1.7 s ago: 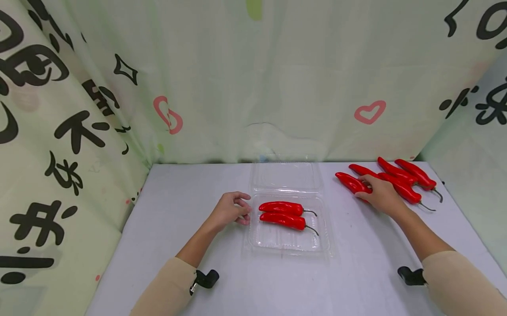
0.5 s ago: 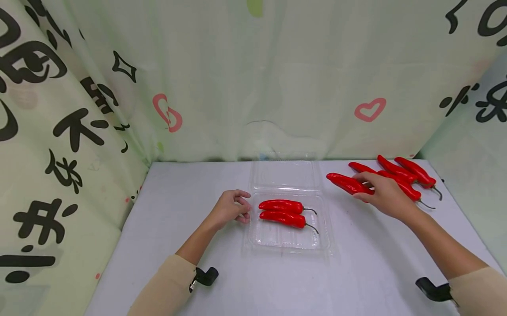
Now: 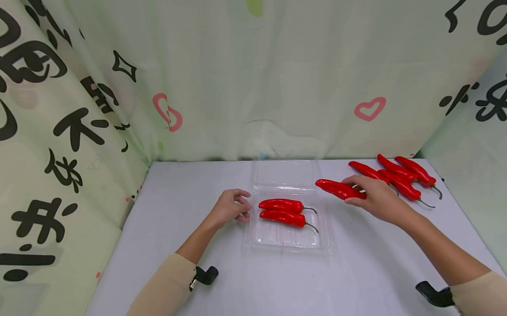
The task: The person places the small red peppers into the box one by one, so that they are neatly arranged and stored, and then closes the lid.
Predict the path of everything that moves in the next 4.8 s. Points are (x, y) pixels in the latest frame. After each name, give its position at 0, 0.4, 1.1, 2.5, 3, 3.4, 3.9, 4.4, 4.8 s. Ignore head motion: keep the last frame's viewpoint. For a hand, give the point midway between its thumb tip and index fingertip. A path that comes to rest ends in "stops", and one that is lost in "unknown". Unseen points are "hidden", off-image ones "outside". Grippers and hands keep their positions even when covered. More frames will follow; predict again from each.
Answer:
red chili pepper: (339, 190) (331, 193) (306, 199) (283, 222) (284, 227) stops
right hand: (348, 194) (339, 196) (315, 202) (295, 225) (294, 230) stops

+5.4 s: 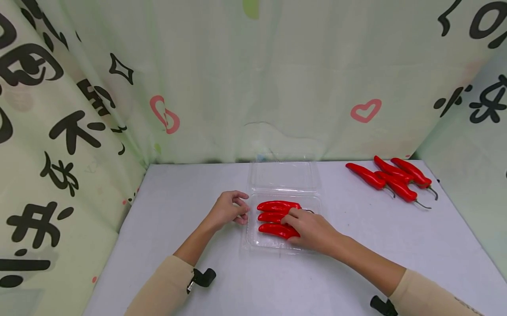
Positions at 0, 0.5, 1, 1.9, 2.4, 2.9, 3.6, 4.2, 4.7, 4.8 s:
right hand: (292, 233) (293, 233) (293, 232) (321, 205) (341, 191) (357, 180) (365, 174) (367, 178) stops

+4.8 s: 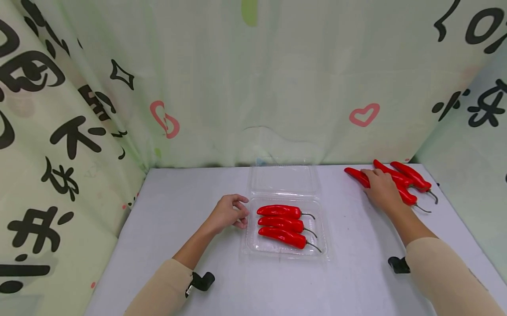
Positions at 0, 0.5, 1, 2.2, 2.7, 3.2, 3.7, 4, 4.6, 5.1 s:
red chili pepper: (364, 178) (362, 180) (358, 184) (345, 187) (330, 196) (309, 209) (290, 221) (282, 229) (274, 238) (273, 241)
right hand: (366, 183) (365, 185) (361, 189) (352, 192) (336, 200) (317, 211) (300, 223) (292, 231) (285, 240) (284, 244)

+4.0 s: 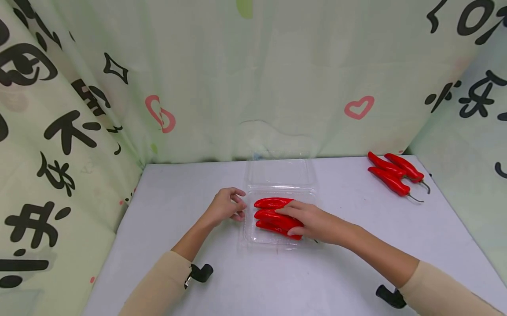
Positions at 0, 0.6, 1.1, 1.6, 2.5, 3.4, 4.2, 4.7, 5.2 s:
red chili pepper: (280, 220) (272, 229) (271, 232) stops
right hand: (289, 222) (282, 232) (282, 235) (281, 236) (281, 236) (281, 234) (293, 223) (316, 204) (346, 192)

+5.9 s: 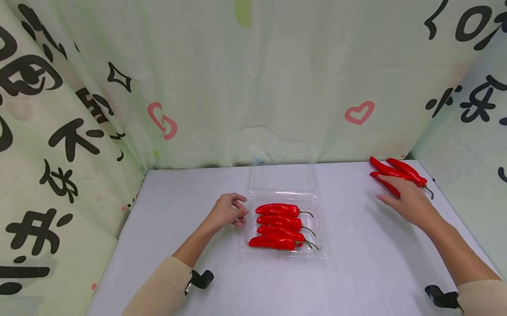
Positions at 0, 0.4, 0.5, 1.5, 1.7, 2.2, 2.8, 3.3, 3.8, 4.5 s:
red chili pepper: (391, 186) (391, 186) (391, 186) (391, 183) (390, 183) (391, 184) (391, 185) (390, 185) (388, 189) (371, 188)
right hand: (381, 189) (390, 187) (392, 186) (395, 186) (395, 187) (394, 190) (394, 190) (395, 189) (394, 195) (380, 192)

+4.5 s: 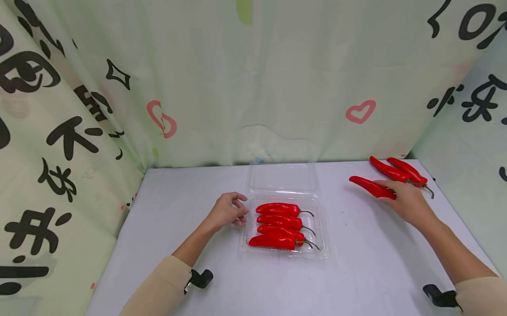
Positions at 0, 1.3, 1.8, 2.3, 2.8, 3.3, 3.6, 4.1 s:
red chili pepper: (372, 188) (325, 191) (309, 194) (296, 196) (288, 199) (282, 202) (280, 203) (279, 205)
right hand: (380, 192) (335, 194) (319, 197) (306, 199) (299, 200) (294, 202) stops

